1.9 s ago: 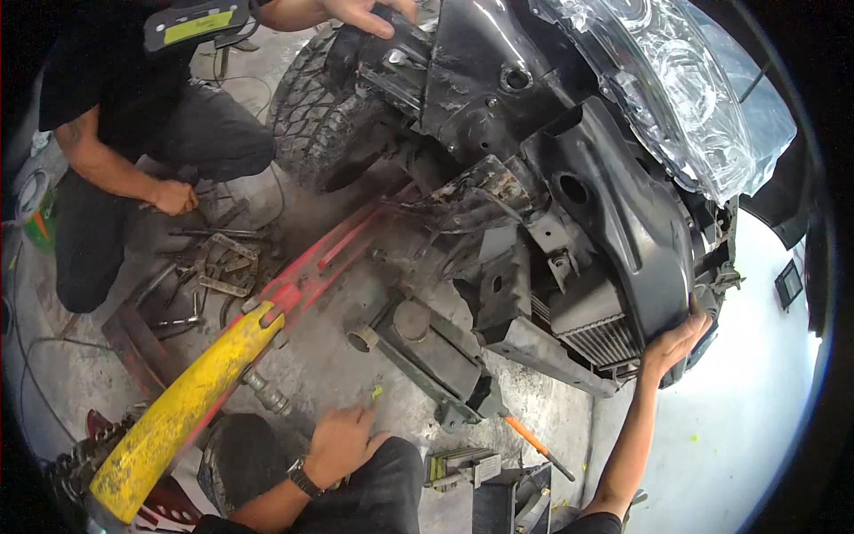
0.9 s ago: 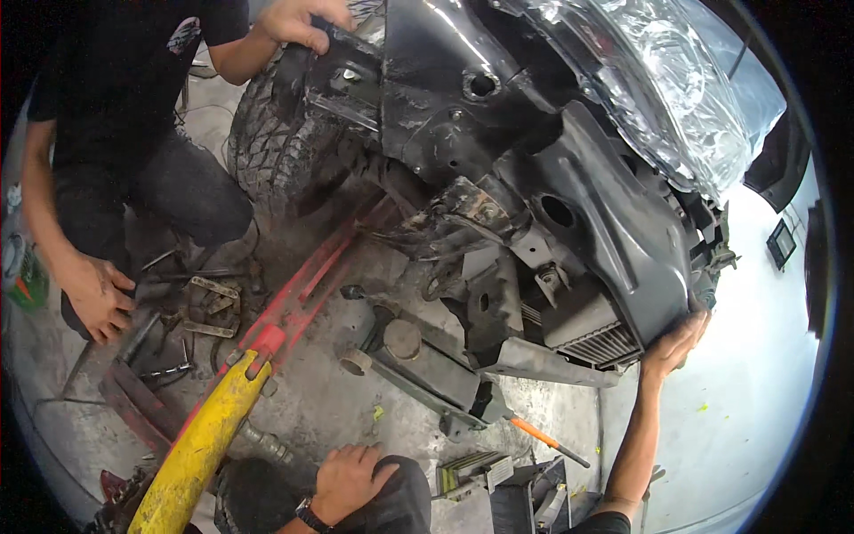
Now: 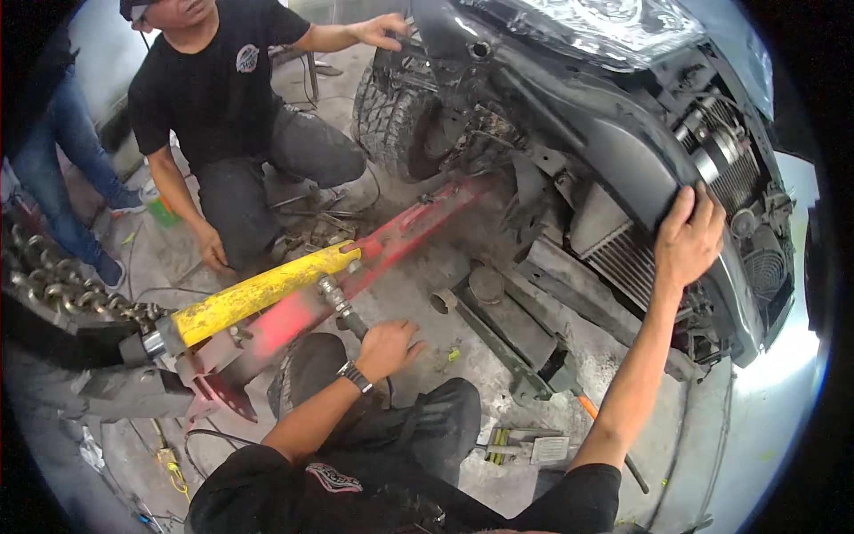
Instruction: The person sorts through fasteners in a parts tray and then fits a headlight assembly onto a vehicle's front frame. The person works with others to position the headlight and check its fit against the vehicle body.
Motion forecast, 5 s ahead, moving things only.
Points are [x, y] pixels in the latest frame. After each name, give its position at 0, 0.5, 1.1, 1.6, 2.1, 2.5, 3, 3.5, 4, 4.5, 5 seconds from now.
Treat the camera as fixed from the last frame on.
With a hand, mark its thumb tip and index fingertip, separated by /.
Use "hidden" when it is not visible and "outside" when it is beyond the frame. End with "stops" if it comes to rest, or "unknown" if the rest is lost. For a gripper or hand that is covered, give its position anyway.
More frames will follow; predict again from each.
gray plastic parts bin: [550, 486] [550, 486] [550, 486] [550, 486] [577, 516] [547, 530] outside outside stops
left hand: [422, 345]/[411, 333] [415, 337]/[404, 326] [400, 350]/[386, 333] [401, 370]/[377, 348] [393, 375]/[365, 354] [392, 379]/[366, 355] [384, 359]/[367, 339] [380, 355]/[364, 335] stops
right hand: [686, 186]/[700, 182] [694, 188]/[720, 184] [457, 496]/[470, 491] outside outside outside outside outside [500, 526]/[500, 525] outside outside

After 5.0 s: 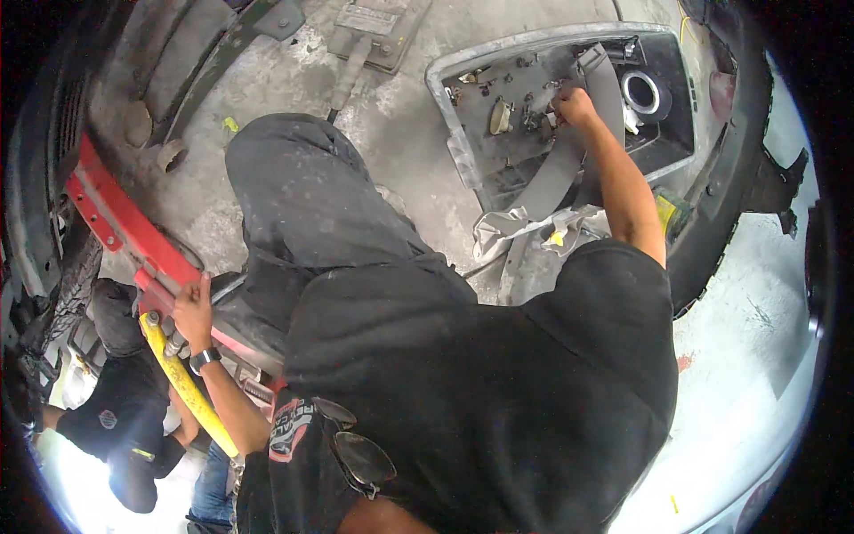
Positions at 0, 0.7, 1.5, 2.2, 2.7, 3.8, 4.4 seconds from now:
small metal bolt: hidden hidden hidden [528, 96] [498, 65] [115, 322] [70, 410]
left hand: [204, 273]/[198, 288] [205, 275]/[198, 290] [204, 274]/[198, 289] [212, 257]/[205, 273] [207, 270]/[201, 283] [129, 326]/[114, 321] [80, 414]/[70, 405]
right hand: [553, 102]/[554, 108] [532, 99]/[536, 98] [493, 83]/[503, 81] [518, 97]/[522, 95] [512, 63]/[488, 59] [115, 328]/[131, 321] unknown

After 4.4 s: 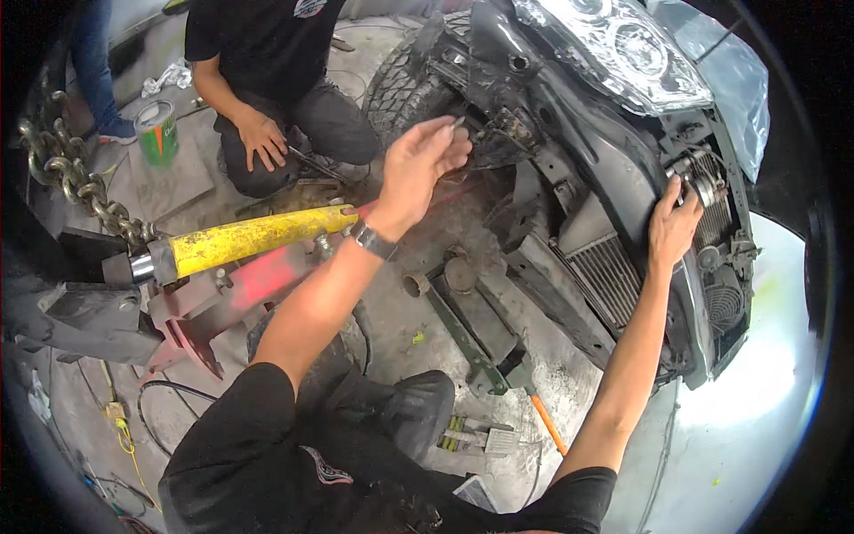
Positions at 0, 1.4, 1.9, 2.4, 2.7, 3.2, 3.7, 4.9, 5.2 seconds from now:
small metal bolt: [459, 121] [523, 51] [495, 152] [450, 285] [478, 349] [490, 440] hidden hidden hidden
left hand: [445, 129]/[453, 118] [516, 50]/[529, 48] [522, 51]/[521, 55] [426, 237]/[475, 260] [458, 284]/[501, 326] [461, 322]/[451, 325] [364, 311]/[338, 289] [361, 298]/[334, 282] [356, 296]/[329, 279]
right hand: [677, 177]/[685, 183] [665, 173]/[667, 177] [673, 191]/[680, 199] [586, 249]/[618, 226] [473, 368]/[482, 354] [502, 438]/[498, 437] [462, 524]/[464, 520] [448, 512]/[444, 516] [427, 522]/[424, 523]

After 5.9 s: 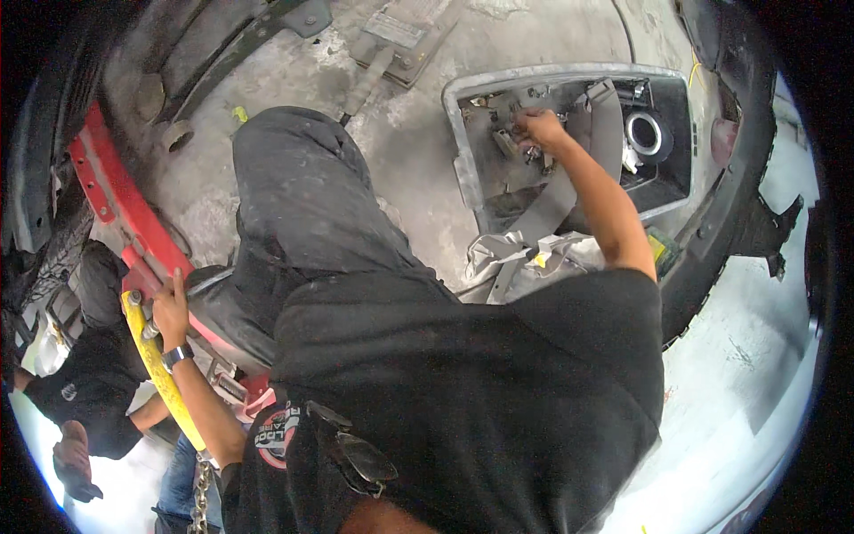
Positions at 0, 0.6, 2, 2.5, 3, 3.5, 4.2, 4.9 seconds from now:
small metal bolt: [518, 121] [516, 86] [592, 110] hidden hidden hidden hidden hidden
small metal bolt: hidden hidden hidden hidden hidden hidden [532, 140] [41, 210]
left hand: [176, 270]/[176, 283] [183, 262]/[182, 273] [179, 266]/[176, 281] [177, 267]/[178, 281] [189, 279]/[189, 287] [182, 276]/[180, 284] [180, 261]/[179, 275] [193, 247]/[191, 264]
right hand: [511, 117]/[516, 121] [546, 81]/[499, 70] [591, 110]/[590, 111] [538, 130]/[542, 117] [492, 112]/[499, 108] [516, 100]/[520, 100] [529, 123]/[531, 121] [47, 198]/[35, 194]

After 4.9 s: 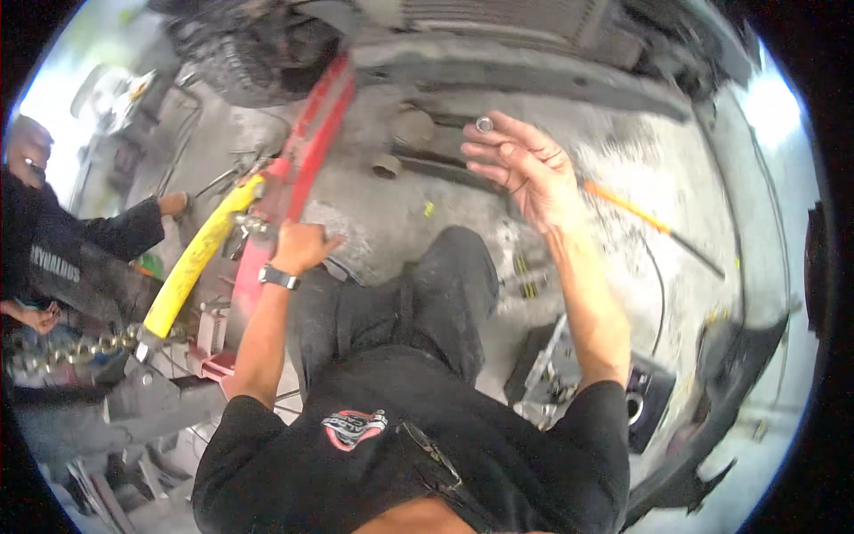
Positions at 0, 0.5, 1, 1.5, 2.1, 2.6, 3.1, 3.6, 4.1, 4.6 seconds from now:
small metal bolt: [483, 125] [280, 128] [238, 126] [199, 32] outside outside hidden hidden hidden hidden
left hand: [343, 238]/[317, 242] [278, 146]/[275, 131] [239, 135]/[231, 119] [192, 40]/[199, 31] outside outside stops
right hand: [510, 144]/[491, 117] [291, 136]/[292, 112] [255, 129]/[245, 117] unknown

